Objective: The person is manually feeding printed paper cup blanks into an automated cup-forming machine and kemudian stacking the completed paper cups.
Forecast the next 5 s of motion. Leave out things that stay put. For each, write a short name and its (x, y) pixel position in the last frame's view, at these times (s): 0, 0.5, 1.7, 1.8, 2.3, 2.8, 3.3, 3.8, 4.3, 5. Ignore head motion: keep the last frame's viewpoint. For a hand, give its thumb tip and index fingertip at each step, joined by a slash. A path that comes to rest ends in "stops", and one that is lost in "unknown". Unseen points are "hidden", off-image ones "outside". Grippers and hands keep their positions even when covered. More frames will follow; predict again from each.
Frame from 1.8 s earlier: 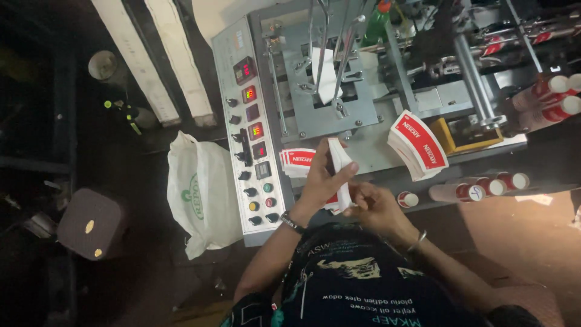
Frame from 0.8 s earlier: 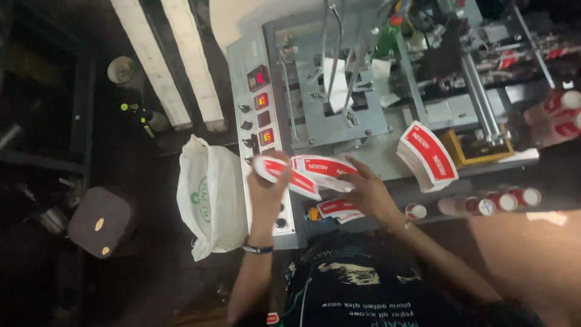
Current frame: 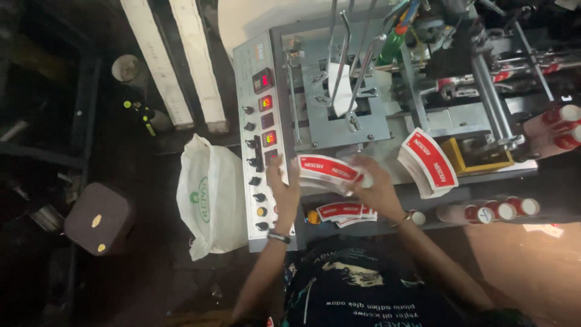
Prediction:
stack of red and white cup blanks: (329, 173) (334, 187) (341, 164) (341, 188) (344, 180) (341, 176) (338, 178) (340, 180) (411, 71) (343, 78)
left hand: (301, 165)/(285, 152) (318, 174)/(311, 164) (337, 164)/(324, 122) (328, 187)/(321, 144) (338, 200)/(314, 157) (319, 191)/(313, 155) (321, 192)/(312, 158) (319, 193)/(309, 159) (334, 75)/(314, 40) (336, 86)/(324, 72)
right hand: (348, 184)/(349, 166) (336, 209)/(337, 210) (357, 187)/(360, 163) (361, 198)/(367, 162) (352, 191)/(372, 150) (353, 190)/(370, 156) (357, 190)/(364, 156) (354, 188)/(366, 155) (368, 127)/(393, 78) (367, 114)/(364, 93)

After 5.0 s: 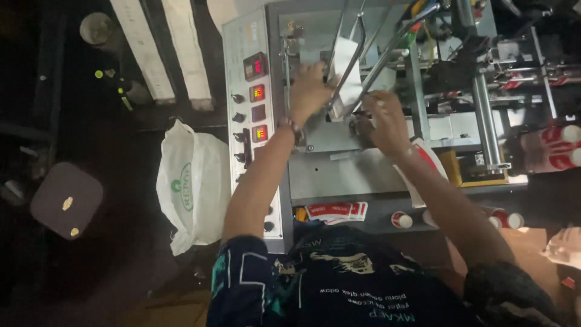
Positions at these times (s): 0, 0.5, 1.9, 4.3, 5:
stack of red and white cup blanks: hidden hidden (346, 194) (360, 191) (351, 167)
left hand: (339, 84)/(326, 65) (341, 113)/(341, 113) (355, 178)/(351, 183) (375, 200)/(365, 174) (344, 164)/(333, 152)
right hand: (369, 121)/(370, 98) (430, 193)/(442, 182) (359, 213)/(365, 209) unknown

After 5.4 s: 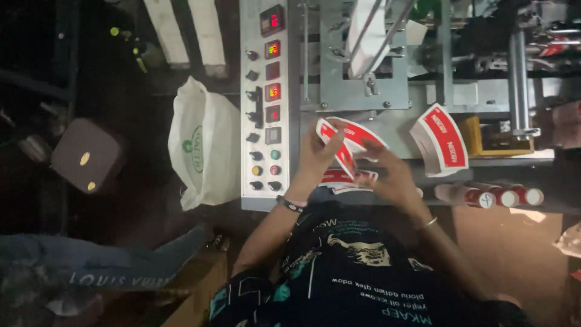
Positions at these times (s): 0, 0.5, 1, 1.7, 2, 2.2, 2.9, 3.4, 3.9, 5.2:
stack of red and white cup blanks: (338, 148) (366, 131) (371, 136) (371, 136) (371, 136) (371, 136) (371, 136) (353, 140) (374, 131) (374, 131)
left hand: (344, 132)/(339, 125) (366, 127)/(357, 105) (399, 161)/(394, 151) (410, 157)/(406, 132) (382, 134)/(376, 135) (353, 114)/(352, 107) (368, 133)/(365, 133) (365, 157)/(385, 133) (432, 152)/(432, 108) (336, 118)/(335, 112)
right hand: (357, 175)/(364, 149) (371, 159)/(376, 143) (445, 155)/(463, 142) (384, 182)/(392, 175) (376, 172)/(385, 169) (382, 164)/(385, 150) (364, 176)/(375, 170) (433, 156)/(446, 142) (409, 176)/(420, 160) (359, 173)/(366, 148)

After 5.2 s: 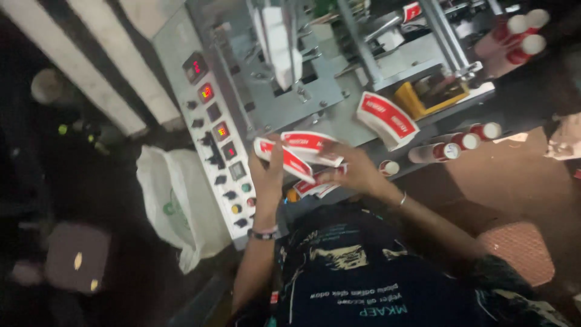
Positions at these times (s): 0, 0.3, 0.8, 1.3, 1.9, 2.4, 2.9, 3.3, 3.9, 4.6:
stack of red and white cup blanks: (309, 145) (309, 145) (305, 164) (298, 132) (289, 115) (310, 155) (310, 145) (309, 146) (314, 145) (271, 45)
left hand: (275, 145)/(273, 139) (306, 148)/(311, 152) (290, 154)/(276, 141) (330, 152)/(309, 125) (303, 120)/(289, 95) (300, 176)/(286, 150) (304, 167)/(282, 142) (290, 168)/(275, 143) (275, 159)/(265, 133) (268, 155)/(259, 138)
right hand: (321, 182)/(318, 157) (329, 182)/(334, 174) (321, 176)/(323, 162) (324, 168)/(319, 167) (309, 145)/(304, 138) (330, 156)/(327, 133) (328, 158)/(336, 126) (331, 156)/(337, 133) (335, 144)/(341, 116) (321, 82)/(316, 67)

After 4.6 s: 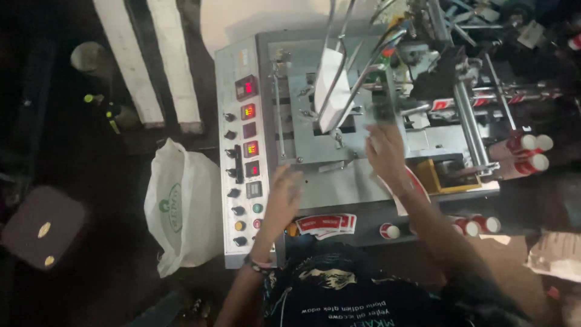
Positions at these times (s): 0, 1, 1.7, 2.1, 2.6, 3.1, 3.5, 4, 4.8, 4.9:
stack of nested red paper cups: hidden outside outside (564, 261) outside outside outside outside outside outside
left hand: (303, 187)/(301, 170) (329, 251)/(336, 246) outside outside outside outside outside outside outside outside
right hand: (372, 141)/(373, 127) outside outside outside/(527, 283) outside outside outside outside outside outside

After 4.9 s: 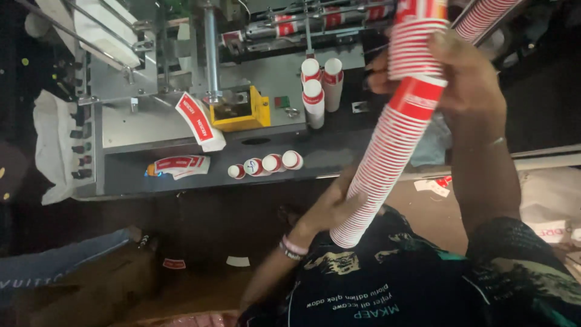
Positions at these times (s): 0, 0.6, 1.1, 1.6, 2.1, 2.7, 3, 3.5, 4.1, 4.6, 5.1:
stack of nested red paper cups: (386, 162) (320, 185) (277, 209) (344, 161) (309, 153) stops
stack of nested red paper cups: (418, 38) (378, 79) (332, 105) (332, 104) (332, 104) (332, 104) (332, 104) (332, 104) (341, 108) (358, 149) (328, 164)
single red paper cup: (236, 171) (236, 171) (236, 171) (236, 171) (236, 171) (295, 193) (315, 180) (305, 148) hidden hidden hidden
left hand: (358, 190)/(372, 161) (326, 202)/(309, 169) (309, 233)/(301, 212) (303, 178)/(307, 159) (248, 180)/(225, 176) (299, 195)/(285, 184) (315, 191)/(305, 175) (295, 205)/(291, 200) (278, 243)/(274, 245) (317, 180)/(335, 165) (328, 180)/(319, 150)
right hand: (441, 43)/(404, 41) (355, 153)/(346, 102) (331, 121)/(342, 102) (323, 183)/(318, 151) (310, 164)/(313, 149) (325, 192)/(325, 176) (320, 186)/(318, 168) (308, 157)/(311, 142) (329, 118)/(340, 102) (372, 131)/(366, 102) (352, 129)/(350, 111)

